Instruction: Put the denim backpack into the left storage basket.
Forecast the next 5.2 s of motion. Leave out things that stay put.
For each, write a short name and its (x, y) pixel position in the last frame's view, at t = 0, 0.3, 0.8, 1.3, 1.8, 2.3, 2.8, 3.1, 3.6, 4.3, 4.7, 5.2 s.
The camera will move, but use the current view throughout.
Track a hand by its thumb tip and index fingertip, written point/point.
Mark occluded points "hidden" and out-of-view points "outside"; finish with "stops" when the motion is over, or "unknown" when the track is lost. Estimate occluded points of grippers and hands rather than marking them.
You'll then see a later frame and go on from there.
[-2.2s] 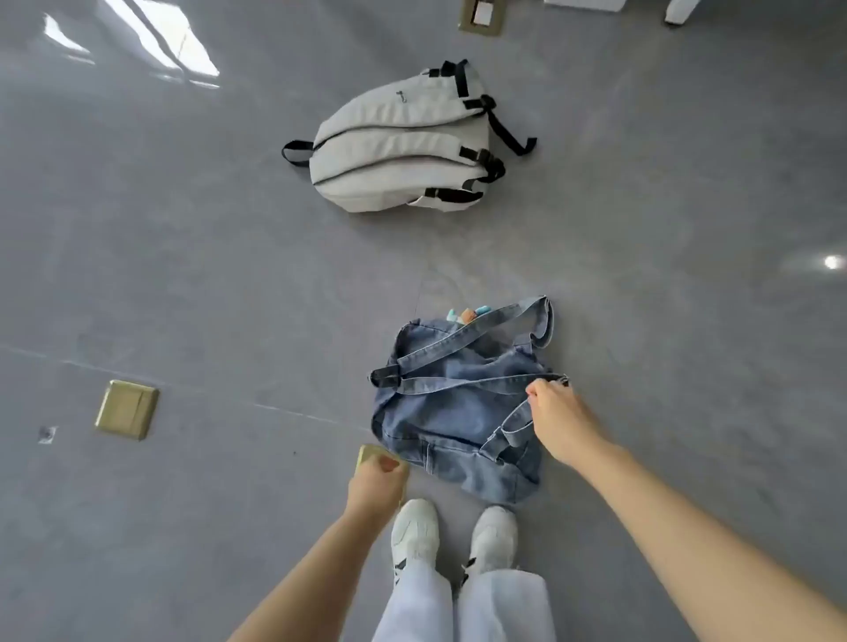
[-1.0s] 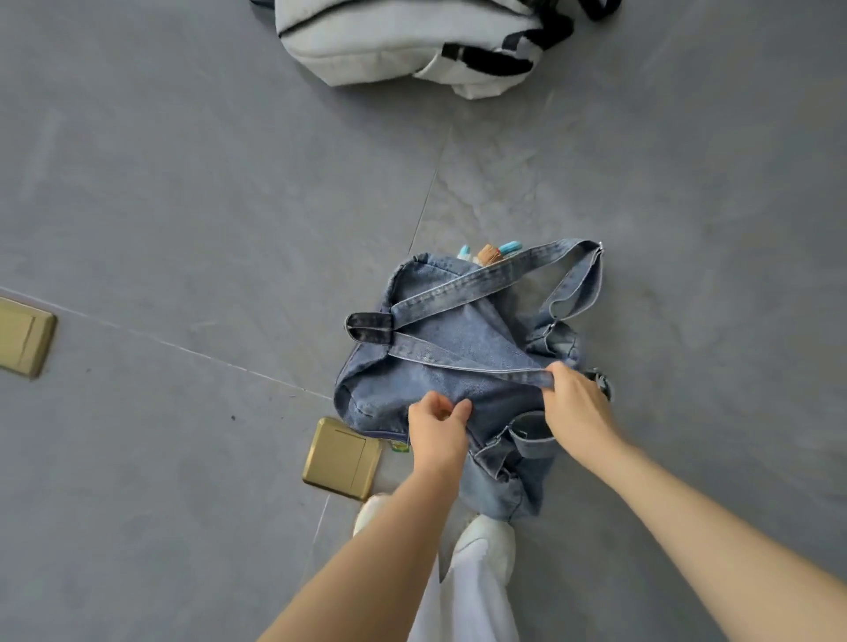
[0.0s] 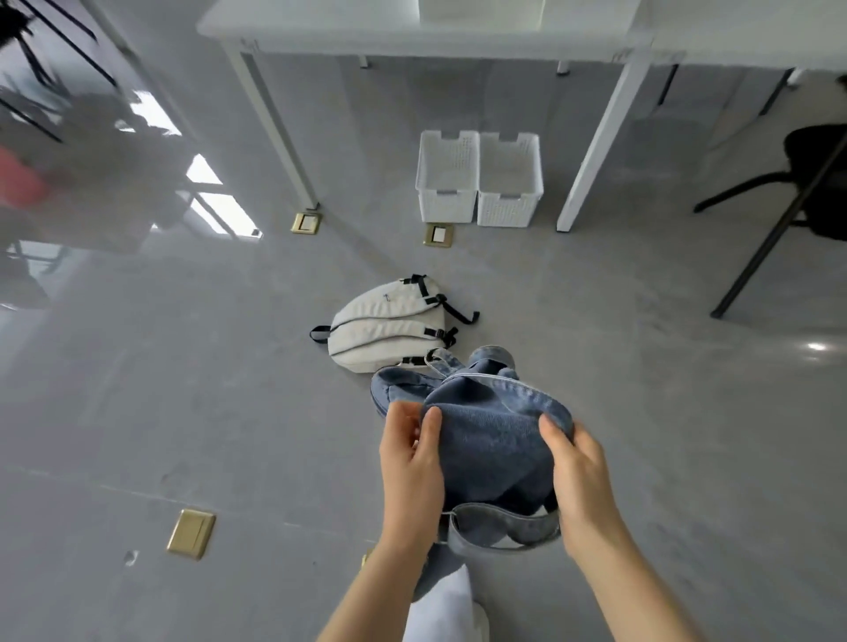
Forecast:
blue denim backpack: (479, 443) (487, 349) (520, 206) (525, 94) (487, 86) (451, 128) (441, 158) (448, 165) (457, 166) (456, 160) (460, 159) (466, 155)
left hand: (433, 408)/(436, 425) (443, 300)/(439, 312) (474, 192)/(474, 208) (487, 109)/(502, 139) (452, 116)/(448, 131) (425, 102)/(428, 121) (419, 143)/(422, 146) (431, 143)/(431, 142) (443, 140)/(438, 145) (423, 160)/(424, 166) (433, 141)/(432, 149) (455, 119)/(448, 110)
right hand: (540, 418)/(523, 416) (551, 310)/(531, 309) (564, 134)/(550, 148) (543, 36)/(529, 38) (517, 29)/(512, 49) (489, 120)/(485, 128) (462, 130)/(459, 136) (463, 146)/(463, 148) (435, 140)/(410, 145) (446, 117)/(445, 110) (456, 132)/(458, 117) (459, 98)/(458, 105)

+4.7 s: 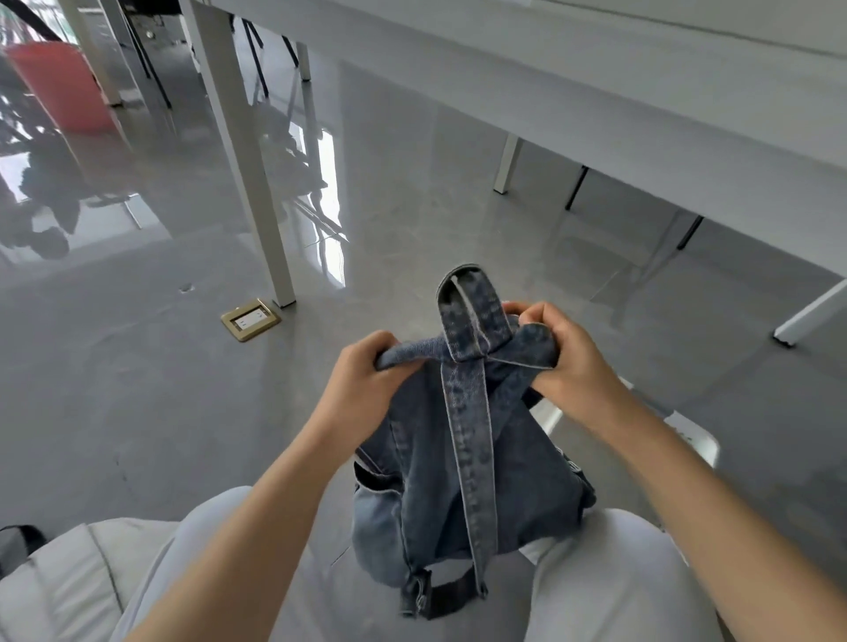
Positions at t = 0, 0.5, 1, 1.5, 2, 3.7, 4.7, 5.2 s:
blue denim backpack: (463, 450) (487, 450) (495, 416) (540, 325) (531, 376) (534, 393) (484, 366) (481, 366)
left hand: (418, 356)/(399, 374) (503, 344)/(491, 310) (462, 473)/(408, 398) (467, 353)/(459, 363) (480, 421)/(454, 404) (523, 433)/(512, 357) (489, 279)/(491, 299) (495, 278)/(497, 301)
right hand: (495, 372)/(518, 343) (556, 295)/(541, 310) (571, 293)/(568, 290) (633, 252)/(628, 241) (601, 340)/(618, 334) (580, 336)/(565, 338) (499, 358)/(505, 356) (517, 370)/(525, 350)

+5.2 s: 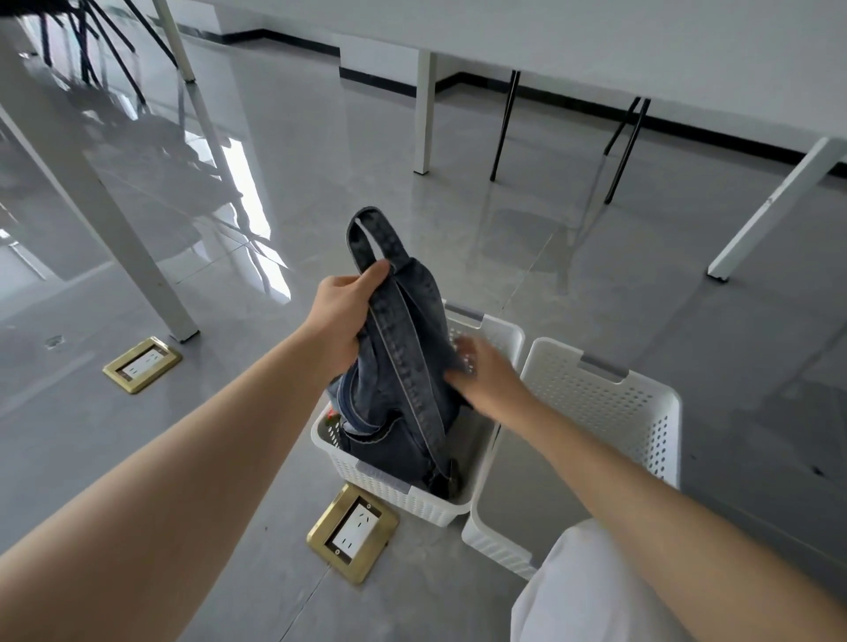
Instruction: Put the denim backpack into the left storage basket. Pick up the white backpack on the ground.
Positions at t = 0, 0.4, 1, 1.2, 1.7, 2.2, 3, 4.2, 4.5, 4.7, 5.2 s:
blue denim backpack: (397, 377) (384, 383) (396, 406) (398, 410) (402, 394) (426, 382) (368, 388) (382, 393) stops
left hand: (390, 265)/(398, 294) (353, 281)/(367, 309) (406, 331)/(395, 331) (389, 399)/(366, 359) (325, 350)/(341, 343) (398, 343)/(413, 368) (323, 397)/(322, 407) outside outside outside outside
right hand: (444, 372)/(451, 345) (453, 328)/(464, 328) (422, 332)/(404, 318) (426, 337)/(436, 336) (475, 317)/(470, 310) (495, 243)/(478, 241) (371, 343)/(374, 316) outside/(138, 631) outside outside outside

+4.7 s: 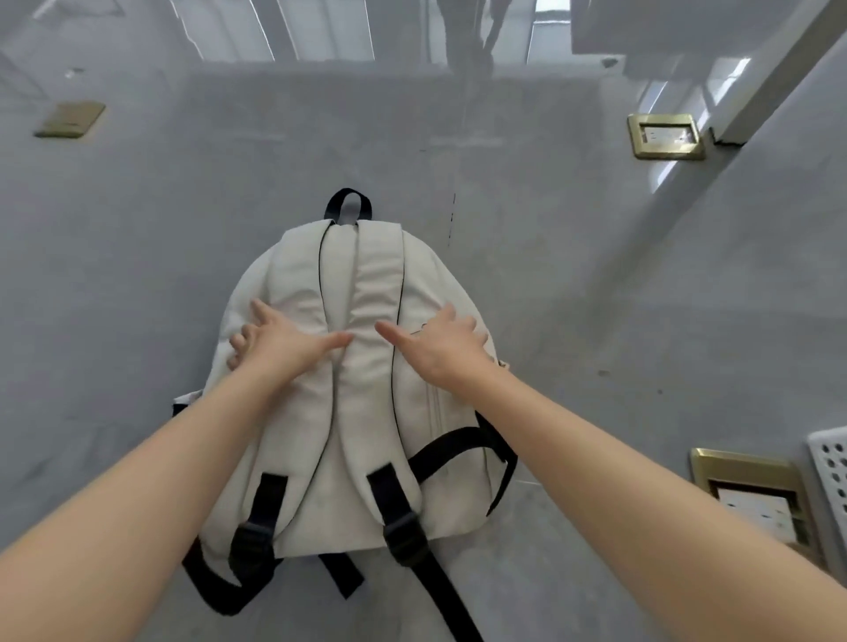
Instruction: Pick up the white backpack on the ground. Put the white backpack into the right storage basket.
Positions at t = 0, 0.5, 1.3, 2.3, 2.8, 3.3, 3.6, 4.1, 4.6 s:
white backpack with black straps: (347, 390) (327, 420) outside hidden hidden hidden hidden hidden hidden
left hand: (352, 330)/(246, 304) (277, 343)/(263, 348) outside unknown
right hand: (381, 317)/(454, 311) (390, 362)/(439, 338) outside unknown

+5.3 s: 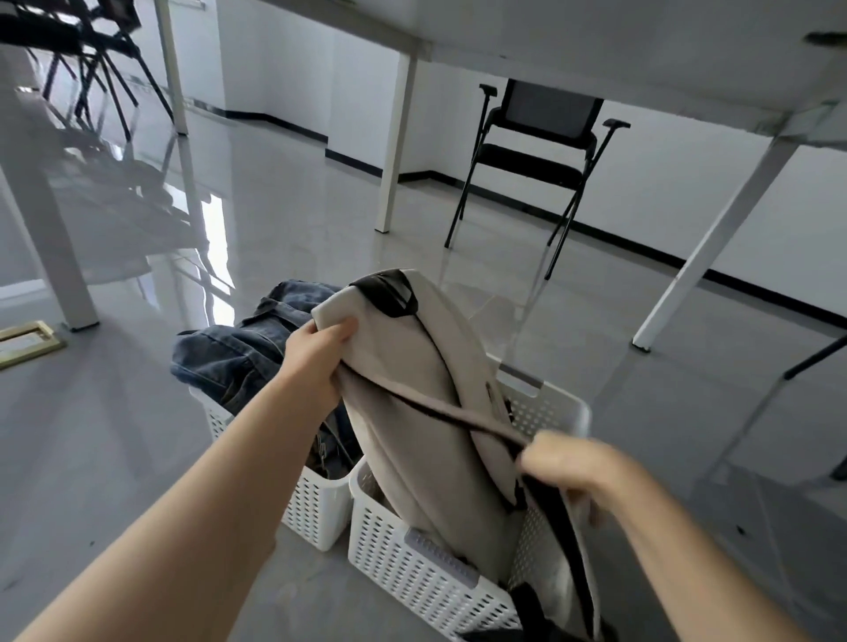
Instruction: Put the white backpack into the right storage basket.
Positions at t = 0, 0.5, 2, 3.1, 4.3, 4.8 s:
white backpack with black straps: (430, 424) (413, 422) (512, 416) (483, 421) (431, 399) (430, 415)
left hand: (354, 324)/(359, 319) (335, 332)/(341, 330) (490, 268)/(483, 294) (502, 317)/(487, 267) (391, 253)/(392, 256) (383, 283)/(375, 291)
right hand: (522, 464)/(524, 472) (462, 439)/(474, 412) (584, 276)/(588, 243) (583, 260)/(599, 233) (470, 377)/(488, 404) (485, 332)/(501, 320)

